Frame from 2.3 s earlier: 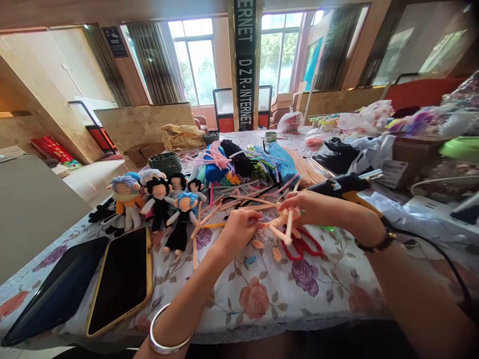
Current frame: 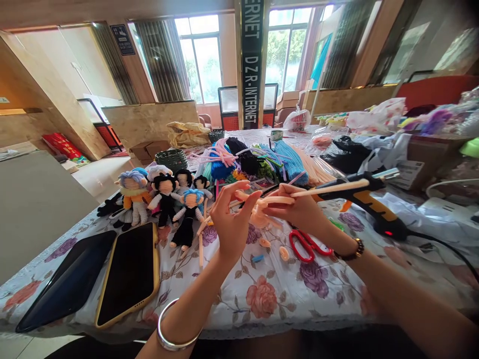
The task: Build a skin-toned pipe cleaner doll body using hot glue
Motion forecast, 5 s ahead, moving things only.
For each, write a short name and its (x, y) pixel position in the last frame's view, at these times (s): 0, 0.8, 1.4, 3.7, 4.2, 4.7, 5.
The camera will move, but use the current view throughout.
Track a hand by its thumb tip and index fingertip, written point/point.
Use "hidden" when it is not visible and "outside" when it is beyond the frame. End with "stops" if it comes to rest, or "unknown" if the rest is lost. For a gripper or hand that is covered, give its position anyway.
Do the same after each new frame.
peach pipe cleaner doll body: (260, 209) (259, 198) (248, 198) (248, 194) stops
long peach pipe cleaner: (318, 191) (323, 194) (380, 161) (282, 206) stops
black and orange hot glue gun: (362, 194) (362, 194) (362, 194) (339, 181) (324, 184) (321, 184) (320, 185)
left hand: (258, 194)/(248, 184) (266, 202)/(267, 197) (258, 196)/(256, 191) (249, 194)/(250, 194) stops
right hand: (263, 210)/(279, 206) (280, 206)/(290, 193) (409, 144)/(361, 169) (317, 204)/(308, 198) (301, 203)/(299, 200) (298, 203)/(299, 204) (296, 207)/(300, 207)

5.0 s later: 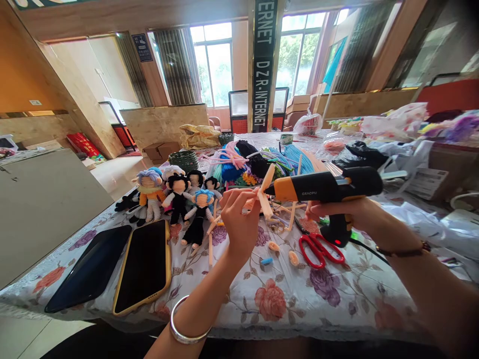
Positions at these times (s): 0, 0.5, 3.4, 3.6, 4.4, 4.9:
long peach pipe cleaner: (293, 208) (293, 208) (296, 192) (296, 191) (295, 184) (304, 192)
black and orange hot glue gun: (335, 189) (331, 190) (380, 194) stops
left hand: (263, 196)/(261, 198) (263, 196)/(261, 198) (257, 193)/(260, 192) (260, 194)/(263, 194) (267, 201)/(272, 204) (260, 199)/(267, 196)
right hand: (310, 211)/(313, 211) (307, 212)/(314, 213) (302, 216)/(287, 218) unknown

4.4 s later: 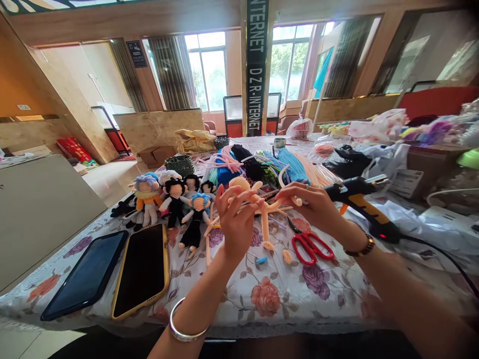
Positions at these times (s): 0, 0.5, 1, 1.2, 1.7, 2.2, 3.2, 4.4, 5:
peach pipe cleaner doll body: (256, 201) (256, 202) (254, 202) (256, 205) (261, 206) (265, 208) (266, 206) stops
long peach pipe cleaner: (286, 186) (294, 194) (294, 197) (298, 180) (313, 173) (290, 188) (291, 183) (290, 192) hidden
left hand: (260, 203)/(265, 205) (254, 200)/(260, 198) (252, 200)/(260, 195) (254, 201)/(263, 196) (261, 205)/(270, 201) (265, 207)/(274, 204) (264, 206)/(273, 205) (263, 204)/(271, 203) (275, 208)/(271, 202)
right hand: (287, 199)/(277, 199) (287, 208)/(282, 207) (287, 204)/(284, 196) (296, 191)/(302, 186) (304, 190)/(295, 190) (288, 196)/(278, 200) (282, 200)/(275, 203) (283, 198)/(274, 204) (285, 193)/(278, 199)

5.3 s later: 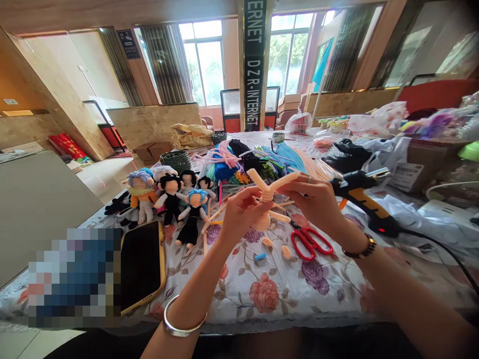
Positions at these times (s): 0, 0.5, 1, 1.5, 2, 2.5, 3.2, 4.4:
peach pipe cleaner doll body: (265, 200) (263, 201) (263, 200) (257, 200) stops
long peach pipe cleaner: hidden hidden hidden (313, 185) (362, 183) (339, 188) (357, 185) (367, 185)
left hand: (274, 203)/(266, 197) (270, 203)/(265, 198) (273, 203)/(269, 200) (267, 199)/(265, 198) stops
right hand: (283, 189)/(277, 195) (284, 191)/(275, 194) (287, 191)/(274, 194) (284, 193)/(270, 195) (278, 197)/(267, 195) (280, 197)/(270, 197) stops

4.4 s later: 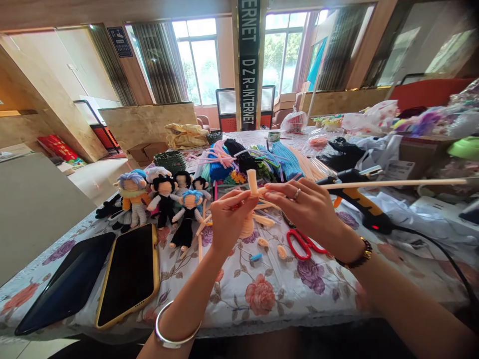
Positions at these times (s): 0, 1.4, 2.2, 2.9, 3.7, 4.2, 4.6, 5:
peach pipe cleaner doll body: (252, 200) (260, 214) (263, 213) (272, 209) (275, 214) (278, 217) (273, 212) (252, 202)
long peach pipe cleaner: (359, 184) (338, 182) (338, 201) (282, 199) (284, 206) (286, 208) (286, 184) (284, 185)
left hand: (259, 199)/(258, 197) (271, 213)/(273, 209) (276, 213)/(276, 208) (270, 211)/(277, 206) (269, 219)/(279, 211) (274, 219)/(283, 215) (272, 214)/(277, 211) (258, 201)/(258, 199)
right hand: (275, 198)/(265, 197) (279, 198)/(274, 202) (275, 203)/(274, 205) (281, 198)/(281, 198) (287, 201)/(287, 207) (287, 210)/(287, 207) (283, 209)/(281, 209) (263, 202)/(264, 210)

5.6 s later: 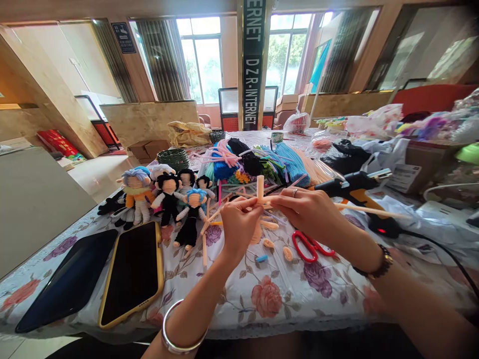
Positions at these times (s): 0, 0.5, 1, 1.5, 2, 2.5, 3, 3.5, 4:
peach pipe cleaner doll body: (259, 207) (269, 215) (278, 218) (278, 218) (278, 221) (276, 218) (277, 210) (287, 221) (283, 217)
long peach pipe cleaner: (346, 207) (302, 198) (297, 205) (300, 204) (354, 186) (352, 184) (296, 202) (300, 212) (294, 210)
left hand: (263, 206)/(265, 200) (278, 215)/(281, 210) (291, 220)/(288, 219) (296, 216)/(285, 218) (299, 220)/(291, 225) (293, 219)/(286, 222) (287, 214)/(283, 214) (287, 224)/(295, 220) (283, 220)/(291, 215)
right hand: (276, 204)/(270, 207) (282, 199)/(279, 200) (290, 197)/(288, 200) (291, 198)/(289, 204) (295, 204)/(294, 214) (290, 201)/(288, 209) (298, 198)/(292, 200) (302, 208)/(301, 213) (297, 211)/(293, 214)

